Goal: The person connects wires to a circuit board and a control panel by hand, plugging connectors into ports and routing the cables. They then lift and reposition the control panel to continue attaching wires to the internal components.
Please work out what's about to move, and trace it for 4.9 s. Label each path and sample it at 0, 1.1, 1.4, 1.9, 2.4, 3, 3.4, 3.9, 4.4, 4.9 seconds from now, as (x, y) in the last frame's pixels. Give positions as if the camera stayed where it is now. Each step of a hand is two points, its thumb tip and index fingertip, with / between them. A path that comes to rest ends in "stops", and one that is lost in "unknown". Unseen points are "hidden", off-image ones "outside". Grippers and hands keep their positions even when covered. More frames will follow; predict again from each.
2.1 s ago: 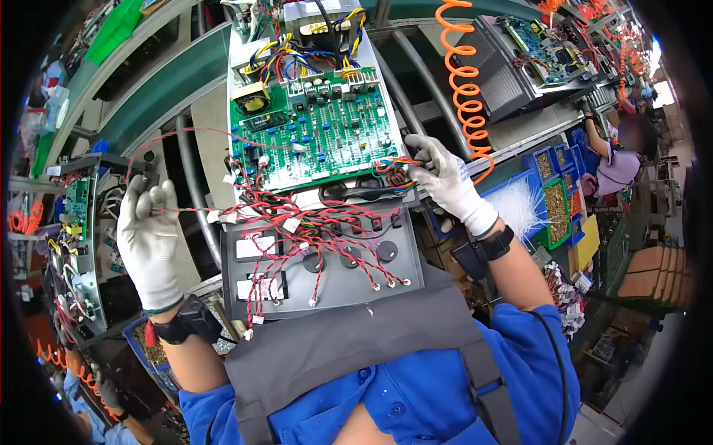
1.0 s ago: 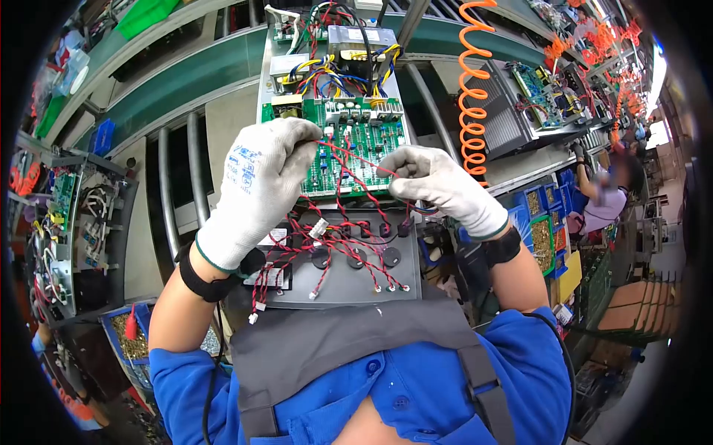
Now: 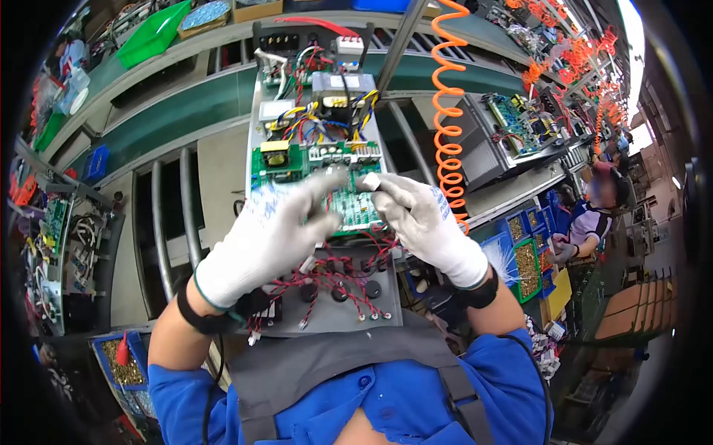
bunch of red and black wires with white connectors: (329, 267) (322, 274) (320, 272) (314, 275) (315, 275) (306, 275) (319, 263) (325, 259) (333, 263) (331, 263)
left hand: (332, 219)/(338, 187) (286, 301)/(293, 292) (285, 304)/(292, 296) (282, 311)/(288, 305) (284, 309)/(288, 303) (284, 318)/(291, 305) (277, 295)/(282, 284) (358, 172)/(361, 160) (331, 184)/(318, 192) (327, 181)/(321, 192)
right hand: (372, 198)/(363, 184) (372, 227)/(366, 218) (369, 226)/(365, 219) (372, 222)/(364, 216) (369, 223)/(366, 217) (343, 261)/(339, 250) (386, 159)/(367, 179) (371, 176)/(367, 175) (387, 179)/(408, 186) (376, 182)/(392, 186)

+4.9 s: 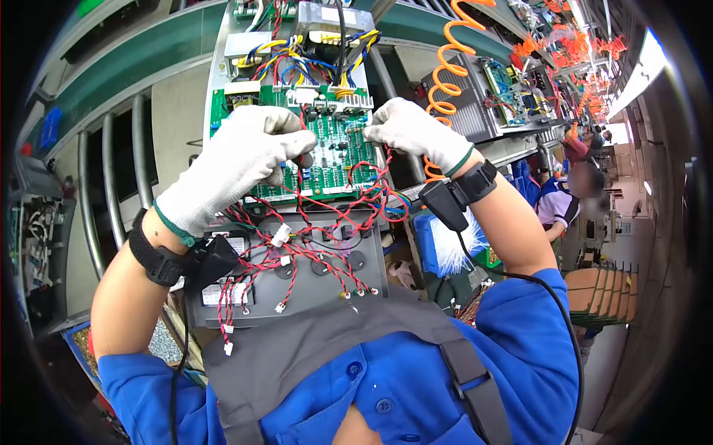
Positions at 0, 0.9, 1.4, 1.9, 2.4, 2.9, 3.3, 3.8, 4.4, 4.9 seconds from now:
bunch of red and black wires with white connectors: (310, 236) (304, 249) (296, 253) (315, 244) (294, 251) (295, 249) (302, 250) (295, 250) (280, 256) (264, 262)
left hand: (314, 137)/(303, 151) (283, 312)/(273, 306) (277, 313)/(244, 319) (286, 284)/(295, 228) (280, 317)/(292, 275) (258, 252)/(246, 227) (271, 244)/(258, 237) (254, 284)/(257, 248) (225, 312)/(231, 294) (171, 148)/(173, 124)
right hand: (364, 137)/(381, 143) (334, 182)/(328, 168) (338, 184)/(333, 182) (335, 185)/(338, 173) (282, 225)/(293, 226) (291, 178)/(281, 175) (300, 178)/(290, 181) (329, 186)/(334, 181) (335, 188)/(332, 180) (289, 261)/(269, 226)

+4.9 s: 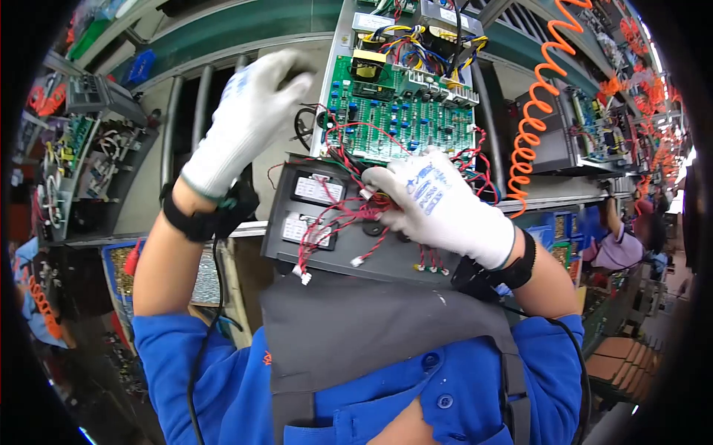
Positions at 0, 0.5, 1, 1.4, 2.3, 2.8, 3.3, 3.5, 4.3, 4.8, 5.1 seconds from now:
bunch of red and black wires with white connectors: (362, 206) (381, 202) (383, 211) (362, 210) (422, 214) (436, 217) (414, 207) (414, 210) (403, 211) (428, 199) (435, 195)
left hand: (305, 80)/(308, 64) (323, 160)/(326, 144) (403, 62)/(411, 49) outside (405, 170)/(450, 123) (410, 192)/(403, 187) (431, 187)/(424, 187) (436, 189)/(424, 186) (441, 201)/(425, 189) (464, 232)/(459, 216) (459, 249)/(467, 212)
right hand: (383, 215)/(375, 177) (452, 189)/(422, 157) (405, 196)/(398, 145) (403, 223)/(383, 199) unknown

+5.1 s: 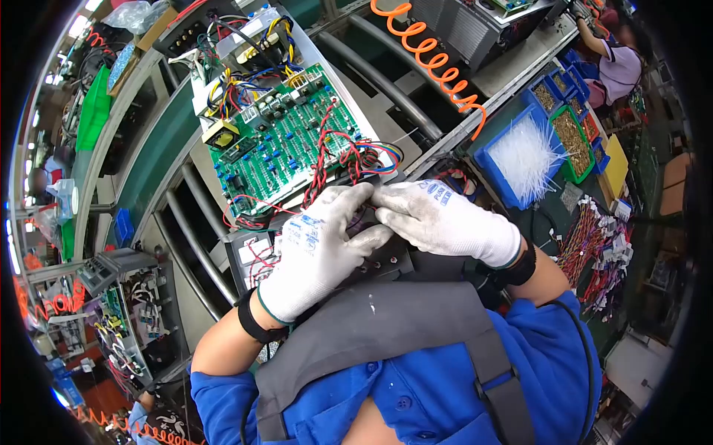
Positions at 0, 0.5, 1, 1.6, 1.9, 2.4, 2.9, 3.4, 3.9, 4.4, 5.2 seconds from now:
bunch of red and black wires with white connectors: (340, 189) (335, 187) (329, 184) (334, 192) (336, 186) (338, 191) (340, 192) (317, 207) stops
long thin red twisted wire: hidden hidden hidden hidden hidden (380, 109) (385, 85) (391, 121) (377, 122) (374, 130) (386, 103)
left hand: (379, 230)/(366, 187) (359, 212)/(364, 194) (357, 205)/(361, 190) (365, 238)/(371, 225) (354, 218)/(359, 206) (355, 245)/(372, 231) (334, 227)/(346, 203) (260, 82)/(258, 83) (274, 85)/(272, 90) (283, 87)/(288, 91) (296, 71)/(307, 63)
right hand: (380, 215)/(381, 216) (379, 145)/(359, 125) (372, 148)/(356, 134) (367, 127)/(362, 128) (365, 128)/(366, 128) (404, 63)/(404, 66) (421, 6)/(419, 12) (373, 70)/(371, 69) (337, 73)/(335, 67) (325, 81)/(317, 57) (341, 77)/(337, 59)

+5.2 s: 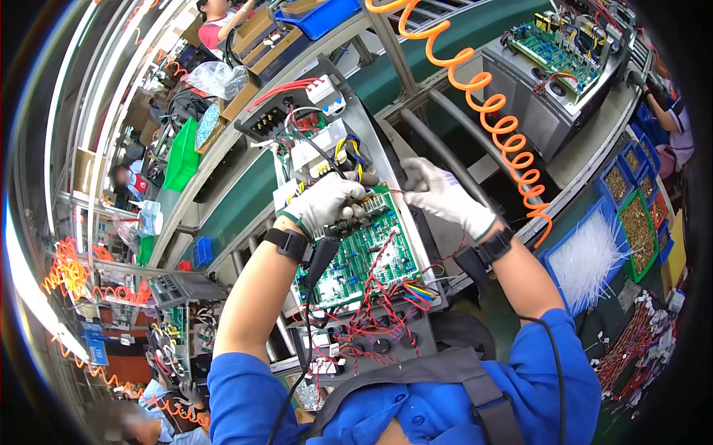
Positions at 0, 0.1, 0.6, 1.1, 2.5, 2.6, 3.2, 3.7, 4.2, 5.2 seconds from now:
long thin red twisted wire: (446, 228) (449, 227) (449, 222) (431, 220) (429, 216) (432, 216) (390, 186) (385, 187) (385, 183) (443, 219)
left hand: (362, 194)/(376, 179) (362, 194)/(376, 179) (354, 201)/(361, 195) (345, 204)/(359, 196) (345, 198)/(348, 197) (346, 200)/(347, 200) (340, 195)/(350, 183) (345, 191)/(344, 190) stops
right hand: (406, 197)/(405, 174) (412, 196)/(409, 181) (404, 190)/(401, 183) (389, 192)/(389, 181) (391, 194)/(393, 190) (390, 194)/(393, 188) (386, 190)/(385, 183) (385, 192)/(384, 185) (383, 190)/(384, 184) (397, 198)/(390, 176)

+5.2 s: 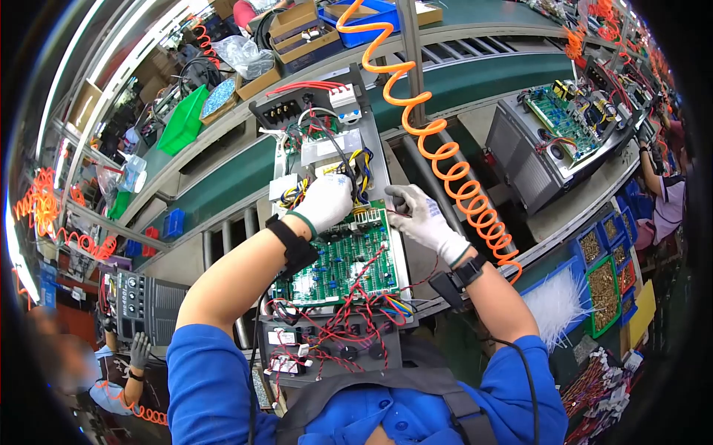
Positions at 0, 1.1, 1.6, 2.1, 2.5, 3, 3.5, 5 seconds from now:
grey control panel: (332, 347) (332, 347) (332, 347) (332, 347) (332, 347) (328, 351) (334, 365) (341, 357)
metal chassis with green circuit board: (332, 211) (332, 211) (332, 211) (332, 211) (340, 217) (335, 220) (339, 216) (265, 258)
long thin red twisted wire: (429, 245) (312, 192) (322, 190) (300, 173) hidden hidden hidden hidden
left hand: (344, 195)/(341, 196) (298, 182)/(300, 176) (305, 191)/(323, 184) (280, 160)/(281, 157) (275, 143)/(278, 136) (279, 147)/(278, 137) (251, 133)/(245, 127) (274, 347)/(280, 349)
right hand: (392, 216)/(389, 195) (330, 204)/(334, 204) (326, 198)/(334, 198) (362, 191)/(367, 176) (424, 359)/(425, 350) (388, 369)/(397, 371) (393, 375)/(398, 377) (284, 336)/(276, 304)

